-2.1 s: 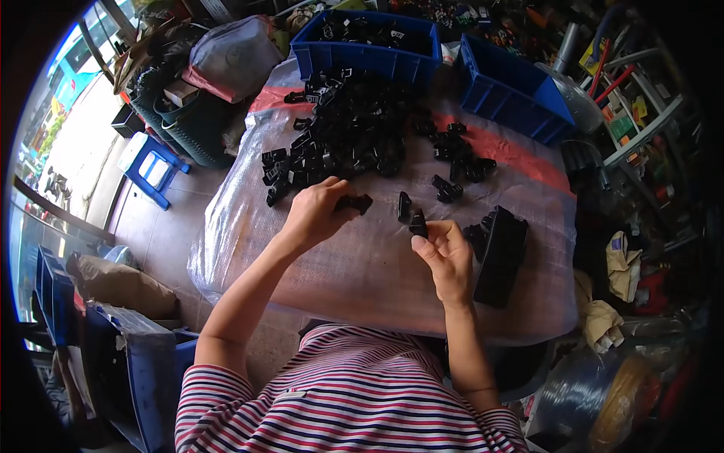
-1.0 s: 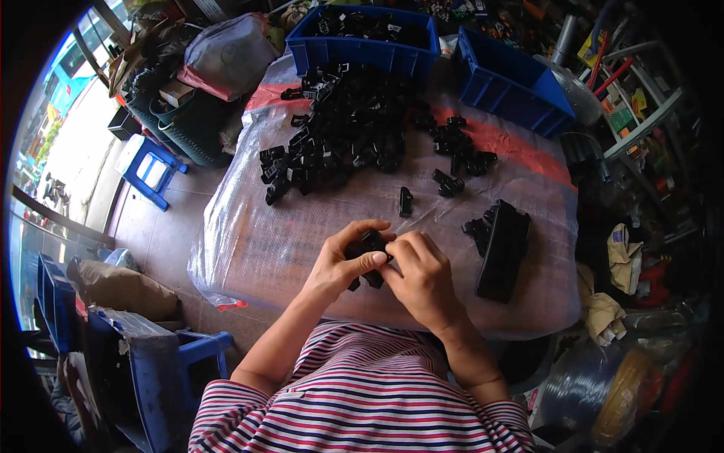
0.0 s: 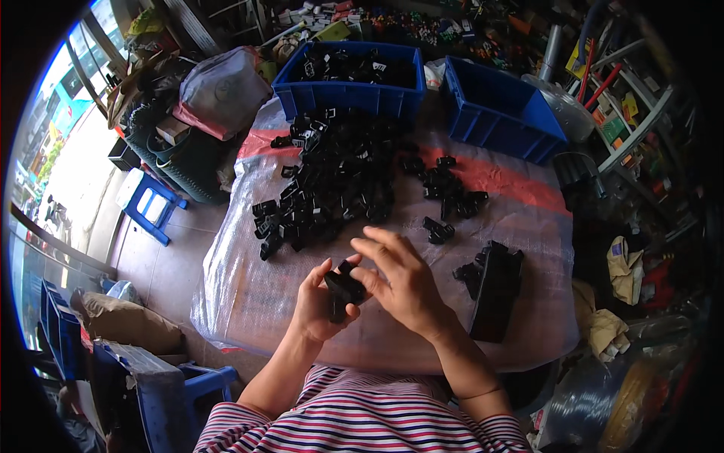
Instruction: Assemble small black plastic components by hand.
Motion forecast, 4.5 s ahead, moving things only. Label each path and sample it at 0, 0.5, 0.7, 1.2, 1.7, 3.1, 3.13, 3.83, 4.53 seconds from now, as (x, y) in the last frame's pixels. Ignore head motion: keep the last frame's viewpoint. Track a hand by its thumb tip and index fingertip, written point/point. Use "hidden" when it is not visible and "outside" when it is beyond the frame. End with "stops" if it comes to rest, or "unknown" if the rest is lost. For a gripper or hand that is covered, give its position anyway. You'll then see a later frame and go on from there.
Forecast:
bunch of black plastic components: (343, 289) (315, 58) hidden hidden hidden hidden hidden hidden hidden
black plastic housing: (392, 258) (392, 258) (392, 258) (392, 258) (392, 258) (392, 258) (392, 258) (386, 292) (379, 295)
black plastic housing: hidden hidden hidden (400, 280) (362, 287) (345, 268) (358, 266) (375, 309) hidden
small black plastic insert: (437, 228) (435, 231) (435, 232) (401, 254) (406, 255) hidden hidden hidden hidden
small black plastic insert: hidden hidden hidden hidden hidden (452, 218) (453, 218) (395, 279) (387, 293)
left hand: (322, 259)/(353, 256) (307, 41)/(318, 48) (381, 80)/(383, 78) (365, 291)/(370, 284) (354, 291)/(361, 274) (346, 256)/(352, 244) (360, 254)/(362, 242) (383, 294)/(390, 276) (375, 293)/(381, 274)
right hand: (358, 274)/(359, 241) (413, 260)/(413, 247) (425, 252)/(423, 244) (400, 286)/(405, 267) (403, 264)/(408, 252) (459, 211)/(444, 199) (459, 214)/(448, 205) (394, 290)/(406, 274) (382, 306)/(387, 281)

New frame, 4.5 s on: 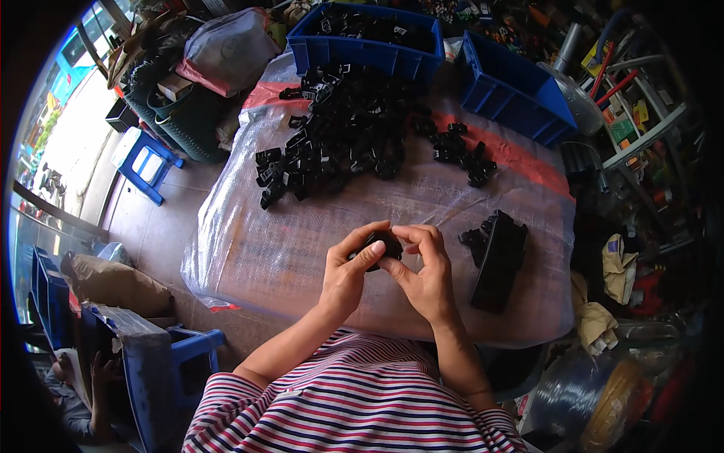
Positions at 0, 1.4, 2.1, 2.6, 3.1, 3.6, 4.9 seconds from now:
black plastic housing: (384, 245) (349, 225) (344, 237) (335, 203) hidden hidden hidden
small black plastic insert: hidden (387, 191) (361, 236) (353, 199) hidden hidden hidden
left hand: (380, 243)/(386, 225) (337, 229)/(341, 211) (342, 246)/(345, 222) (340, 197)/(344, 183) outside (328, 190)/(331, 171) (274, 190)/(280, 189)
right hand: (385, 258)/(393, 231) (388, 200)/(392, 179) (355, 254)/(360, 229) (353, 207)/(355, 185) (382, 182)/(374, 160) (384, 186)/(384, 165) (343, 151)/(333, 146)

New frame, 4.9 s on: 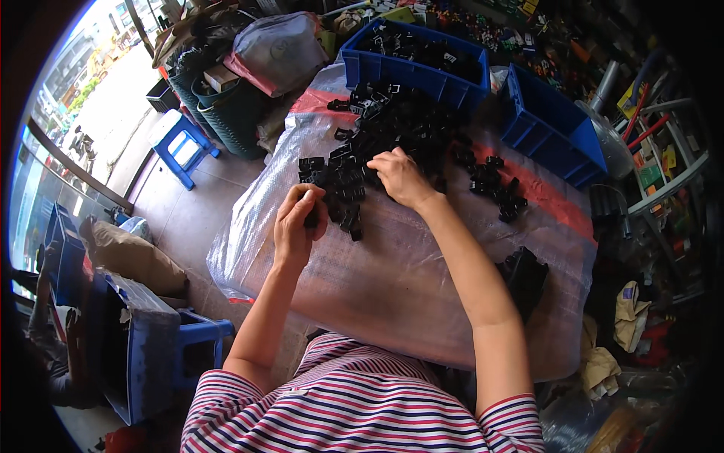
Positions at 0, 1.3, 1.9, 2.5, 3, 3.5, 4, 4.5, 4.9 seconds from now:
black plastic housing: hidden (347, 232) (344, 244) (355, 227) (328, 223) (355, 255) (373, 258) (298, 232) (328, 238)
small black plastic insert: hidden hidden (343, 276) (370, 243) (428, 241) (393, 254) hidden hidden hidden
black plastic housing: hidden hidden hidden hidden hidden (327, 240) (327, 240) (327, 240) (352, 246)
left hand: (312, 197)/(318, 197) (343, 237)/(348, 219) (340, 249)/(342, 234) (355, 236)/(353, 212) (327, 233)/(330, 212) (379, 262)/(379, 237) (366, 249)/(370, 237) (312, 237)/(310, 221) (351, 252)/(353, 234)
right hand: (382, 168)/(373, 162) (430, 164)/(437, 152) (351, 287)/(341, 267) (367, 258)/(372, 236) (408, 252)/(420, 230) (389, 269)/(397, 243) (411, 242)/(418, 222) (445, 206)/(445, 179) (439, 215)/(438, 201)

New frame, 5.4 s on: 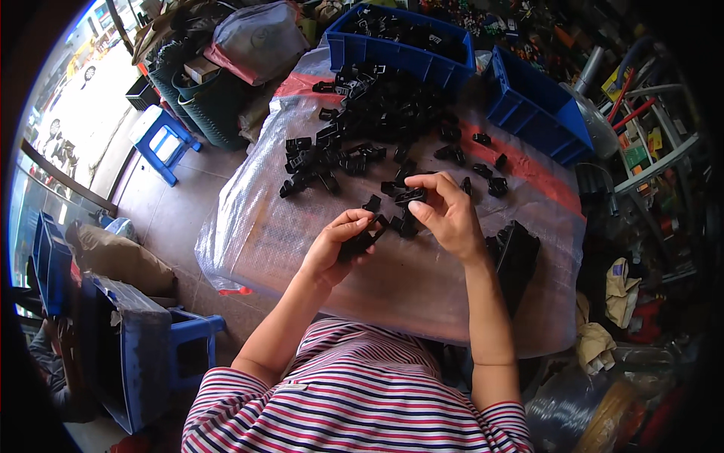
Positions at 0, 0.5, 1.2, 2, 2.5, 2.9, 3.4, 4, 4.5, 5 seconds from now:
black plastic housing: (352, 248) (369, 243) (360, 238) (368, 218) (364, 225) (354, 145) hidden hidden hidden hidden
black plastic housing: (376, 228) (390, 238) (389, 232) (397, 203) (393, 214) (371, 128) hidden hidden hidden hidden
small black plastic insert: (409, 196) (393, 219) (395, 236) (404, 219) (398, 227) hidden hidden hidden hidden hidden
small black plastic insert: hidden (450, 204) (450, 204) (450, 204) (450, 204) (449, 210) (447, 217) (428, 215) (435, 228) (405, 245)
black plastic housing: hidden hidden hidden hidden hidden hidden hidden (329, 178) (376, 242) (390, 242)
left hand: (362, 220)/(370, 215) (396, 251)/(391, 226) (383, 240)/(383, 218) (389, 225)/(386, 203) (388, 229)/(377, 207) (354, 117)/(365, 118) (391, 9)/(393, 6) (326, 194)/(331, 178) (374, 250)/(380, 225) (391, 257)/(395, 227)
right hand: (414, 201)/(415, 182) (406, 231)/(411, 221) (390, 251)/(398, 231) (400, 230)/(413, 211) (392, 239)/(404, 220) (434, 219)/(445, 197) (453, 223)/(444, 203) (439, 222)/(437, 205) (444, 223)/(447, 214) (399, 258)/(406, 234)

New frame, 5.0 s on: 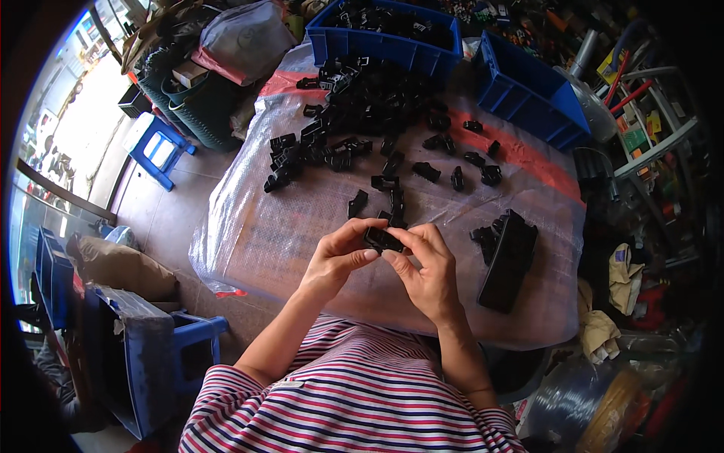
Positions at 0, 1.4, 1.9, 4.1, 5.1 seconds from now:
black plastic housing: (377, 239) (349, 170) (355, 172) hidden (369, 234)
small black plastic insert: hidden (433, 154) (417, 149) hidden hidden
left hand: (379, 254)/(382, 222) (346, 171)/(348, 157) (363, 181)/(352, 169) (361, 190)/(378, 175) (384, 235)/(389, 204)
right hand: (386, 255)/(393, 230) (442, 159)/(445, 155) (421, 158)/(422, 143) (399, 218)/(402, 201) (394, 240)/(399, 221)

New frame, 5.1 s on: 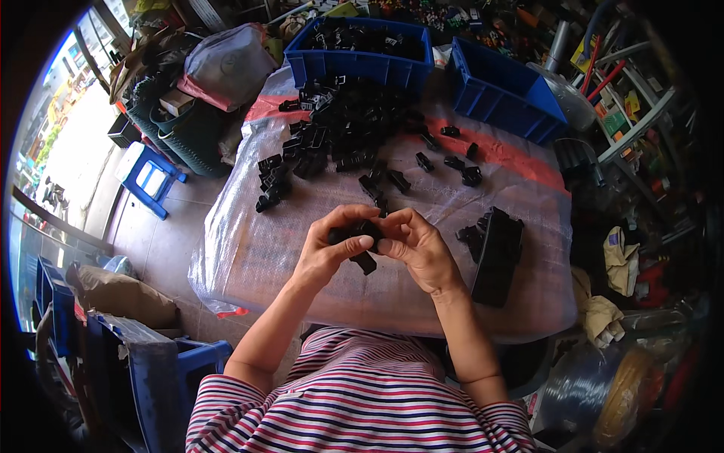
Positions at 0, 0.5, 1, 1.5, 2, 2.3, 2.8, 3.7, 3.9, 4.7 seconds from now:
black plastic housing: (358, 240) (344, 179) hidden hidden hidden hidden hidden hidden hidden hidden
black plastic housing: hidden (390, 241) (390, 241) (398, 207) (395, 36) hidden hidden hidden hidden hidden
small black plastic insert: (424, 162) (424, 162) (424, 187) (423, 220) (411, 241) (420, 228) (416, 239) (399, 237) (390, 238) hidden
black plastic housing: hidden (384, 217) (384, 217) (384, 217) (384, 217) (384, 217) (390, 237) (390, 229) (386, 232) (367, 186)
left hand: (371, 239)/(373, 210) (343, 166)/(348, 159) (428, 25)/(421, 26) (389, 217)/(395, 202) (404, 42)/(394, 29) (376, 205)/(370, 198) (377, 256)/(389, 222) (388, 243)/(390, 236) (392, 246)/(388, 234) (363, 199)/(369, 173)
right hand: (381, 243)/(384, 225) (358, 175)/(358, 164) (429, 181)/(420, 163) (422, 232)/(422, 203) (404, 249)/(412, 226) (419, 235)/(423, 219) (419, 246)/(426, 233) (400, 252)/(410, 240) (389, 257)/(398, 246) (456, 164)/(452, 154)

